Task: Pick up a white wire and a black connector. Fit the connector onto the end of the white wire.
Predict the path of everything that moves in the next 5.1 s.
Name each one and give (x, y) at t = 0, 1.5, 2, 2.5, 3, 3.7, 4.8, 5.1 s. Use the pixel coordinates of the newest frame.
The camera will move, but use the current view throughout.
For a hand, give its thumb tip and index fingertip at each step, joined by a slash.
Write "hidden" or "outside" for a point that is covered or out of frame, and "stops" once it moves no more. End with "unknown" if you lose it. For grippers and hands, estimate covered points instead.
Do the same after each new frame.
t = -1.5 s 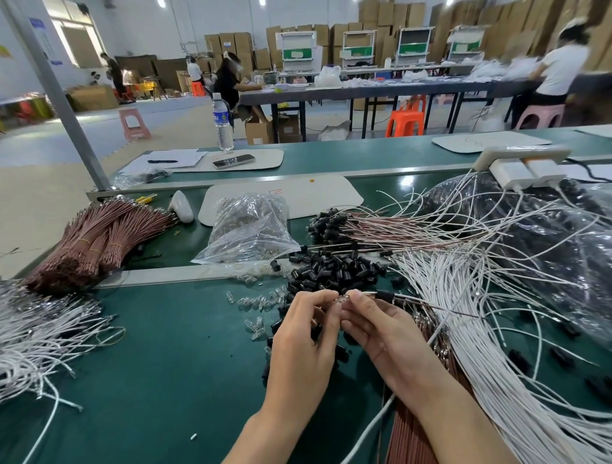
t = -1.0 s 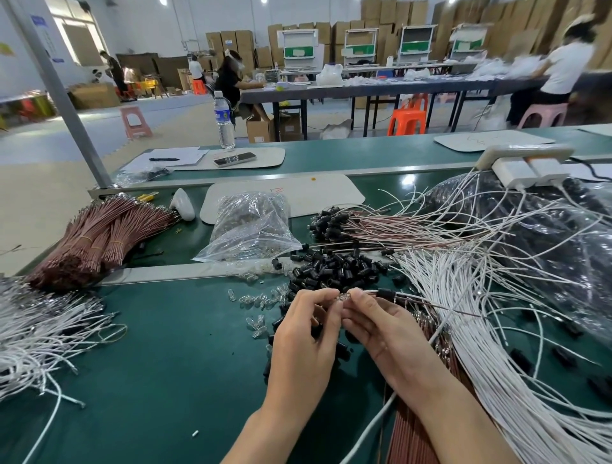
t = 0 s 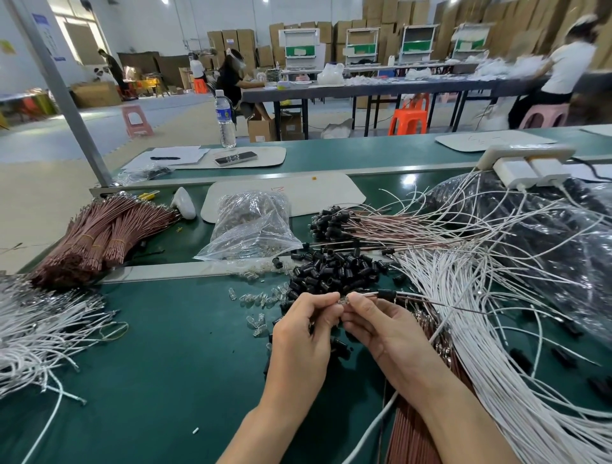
black connector: (386, 296) (377, 294) (378, 295) (361, 279) (348, 302) (330, 303) (315, 304) (312, 307)
pair of white and brown wires: (413, 298) (404, 295) (406, 296) (390, 277) (402, 293) (401, 298) (393, 298) (391, 300)
left hand: (335, 309)/(340, 295) (336, 316)/(337, 307) (344, 314)/(342, 303) (326, 302)/(327, 298) (337, 315)/(338, 303) (343, 307)/(339, 298) (329, 296)/(327, 307) (326, 297)/(317, 326)
right hand: (353, 296)/(341, 298) (347, 301)/(335, 304) (348, 299)/(336, 303) (372, 278)/(349, 279) (354, 289)/(336, 298) (351, 296)/(346, 293) (354, 293)/(336, 297) (352, 299)/(337, 303)

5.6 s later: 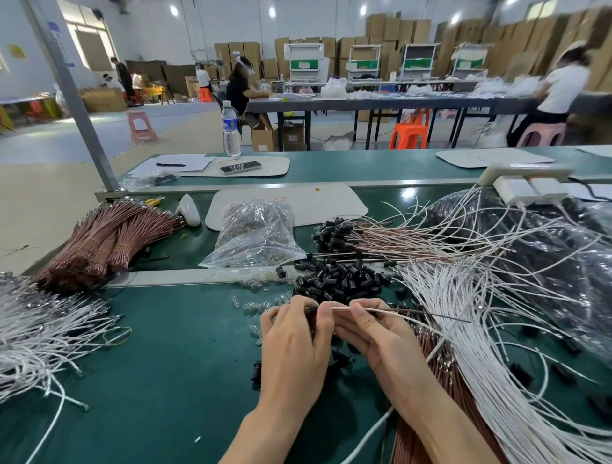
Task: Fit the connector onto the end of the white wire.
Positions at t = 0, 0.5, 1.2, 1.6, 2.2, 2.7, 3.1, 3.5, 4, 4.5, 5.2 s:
black connector: (312, 310) (252, 268) hidden hidden hidden hidden hidden hidden hidden hidden hidden
pair of white and brown wires: (390, 311) (336, 262) (395, 253) hidden hidden hidden hidden hidden hidden hidden hidden
brown wire: hidden (389, 368) (389, 368) (389, 368) (379, 341) (269, 311) (261, 292) (265, 294) (272, 296) (294, 311) (316, 318)
black connector: hidden hidden hidden hidden hidden (385, 342) (348, 303) (351, 301) (346, 304) (343, 308) (332, 317)
left hand: (322, 303)/(323, 320) (263, 262)/(274, 279) (312, 242)/(305, 238) (380, 358)/(358, 366) (378, 319)/(371, 341) (250, 292)/(256, 285) (256, 291)/(257, 289) (262, 293)/(263, 292) (272, 297)/(274, 295) (311, 312)/(308, 308) (320, 320)/(323, 322)
right hand: (356, 305)/(344, 304) (435, 262)/(415, 257) (416, 248)/(407, 249) (411, 260)/(399, 250) (442, 264)/(432, 250) (382, 341)/(371, 328) (342, 314)/(340, 305) (350, 308)/(346, 295) (345, 311)/(337, 295) (347, 317)/(341, 299) (336, 322)/(330, 306)

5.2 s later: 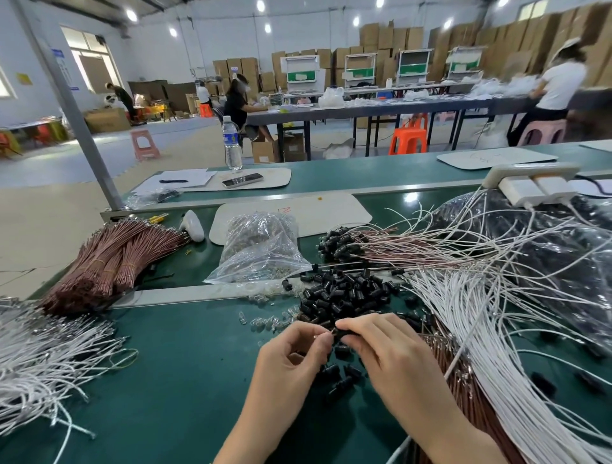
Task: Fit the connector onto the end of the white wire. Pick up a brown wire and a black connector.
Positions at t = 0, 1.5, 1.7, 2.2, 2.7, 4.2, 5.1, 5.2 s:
brown wire: (325, 334) hidden hidden hidden hidden (462, 344) (450, 346) (450, 346)
black connector: (341, 332) (423, 283) (435, 284) (472, 282) (427, 290) (394, 309) (385, 310) (385, 310)
white wire: hidden hidden hidden (425, 296) (307, 308) (299, 326) (292, 321) (294, 321)
left hand: (329, 337)/(332, 338) (385, 291)/(388, 294) (408, 281)/(408, 263) (399, 258)/(406, 254) (158, 295)/(170, 283) (299, 332)/(308, 340) (294, 328)/(300, 334) (296, 329)/(302, 334)
right hand: (346, 337)/(339, 321) (420, 290)/(424, 273) (430, 290)/(436, 276) (467, 282)/(464, 273) (421, 294)/(420, 282) (387, 318)/(385, 299) (378, 320)/(381, 301) (377, 319)/(382, 301)

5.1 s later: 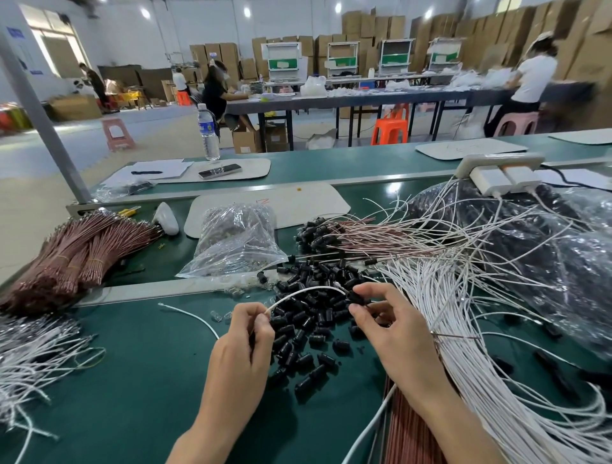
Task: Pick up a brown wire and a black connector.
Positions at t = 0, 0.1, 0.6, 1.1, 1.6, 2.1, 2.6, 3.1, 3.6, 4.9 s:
brown wire: (421, 331) (421, 331) (422, 332) (420, 332) (403, 329) (393, 330) (388, 328) (385, 330) (382, 332) (376, 334)
black connector: (357, 298) (357, 298) (357, 299) (357, 299) (338, 316) (332, 319) (333, 320) (335, 322) (329, 328) (317, 331)
white wire: (263, 313) (265, 313) (263, 313) (268, 316) (265, 335) (267, 330) (260, 341) (259, 345) (254, 346) (250, 355)
left hand: (265, 320)/(272, 325) (267, 320)/(274, 325) (264, 320)/(271, 324) (270, 321)/(277, 329) (296, 331)/(294, 316) (290, 326)/(293, 327) (294, 332)/(298, 334) (292, 335)/(301, 331) (292, 335)/(295, 334) (311, 340)/(310, 320)
right hand: (350, 309)/(353, 290) (350, 307)/(354, 289) (350, 308)/(354, 289) (349, 308)/(357, 284) (334, 326)/(334, 294) (327, 331)/(329, 291) (329, 332)/(328, 295) (331, 333)/(325, 298) (328, 339)/(319, 315) (319, 340)/(316, 320)

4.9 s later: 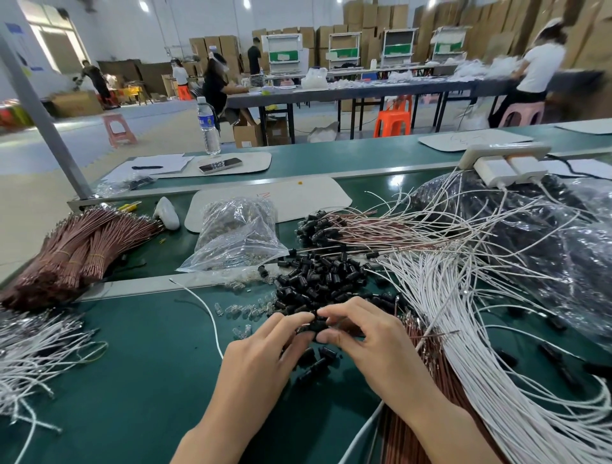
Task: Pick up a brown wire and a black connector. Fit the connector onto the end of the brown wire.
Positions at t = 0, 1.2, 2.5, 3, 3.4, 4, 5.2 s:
brown wire: (378, 327) (308, 273) (218, 206) (378, 290) (388, 301) (388, 298) (372, 297)
black connector: (318, 324) (218, 282) (219, 280) (313, 316) (315, 317) (329, 311) (324, 309)
white wire: (251, 349) (311, 269) (320, 228) (368, 259) (375, 261) (376, 264) (371, 262)
left hand: (311, 333)/(311, 314) (210, 297)/(210, 280) (220, 293)/(236, 291) (306, 326)/(309, 323) (315, 331)/(312, 315) (304, 324)/(309, 322) (290, 320)/(298, 330)
right hand: (320, 334)/(316, 313) (399, 273)/(392, 278) (335, 314)/(319, 299) (333, 310)/(343, 301) (333, 307)/(321, 299) (341, 303)/(327, 294) (327, 314)/(322, 294)

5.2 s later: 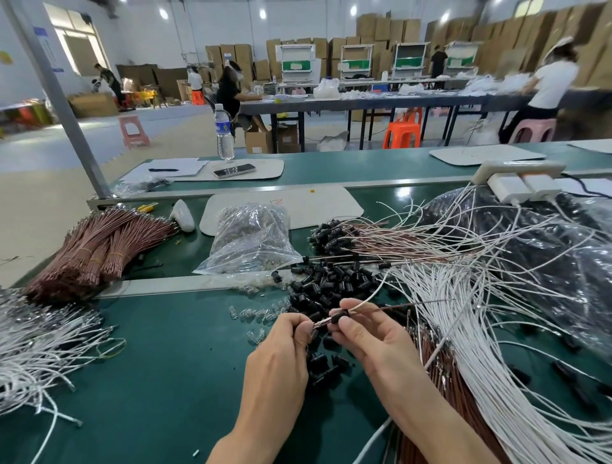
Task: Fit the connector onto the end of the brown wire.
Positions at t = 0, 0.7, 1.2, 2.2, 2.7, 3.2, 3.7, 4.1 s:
brown wire: (387, 307) (391, 308) (391, 304) (401, 302) (401, 301) (401, 303) (401, 310) (407, 310)
black connector: (339, 317) (352, 319) (352, 319) (356, 317) (353, 316) (355, 316) (362, 316) (370, 313)
white wire: (387, 274) (393, 279) (389, 279) (395, 279) (393, 277) (393, 280) (399, 288) (405, 289)
left hand: (307, 326)/(314, 336) (317, 329)/(323, 331) (316, 328)/(320, 334) (321, 329)/(330, 338) (324, 329)/(331, 339) (325, 331)/(331, 336) (304, 322)/(310, 324) (272, 327)/(268, 326)
right hand: (342, 322)/(339, 302) (334, 329)/(334, 307) (329, 332)/(333, 303) (331, 328)/(335, 306) (331, 328)/(335, 308) (331, 328)/(336, 301) (334, 324)/(327, 315) (343, 320)/(331, 317)

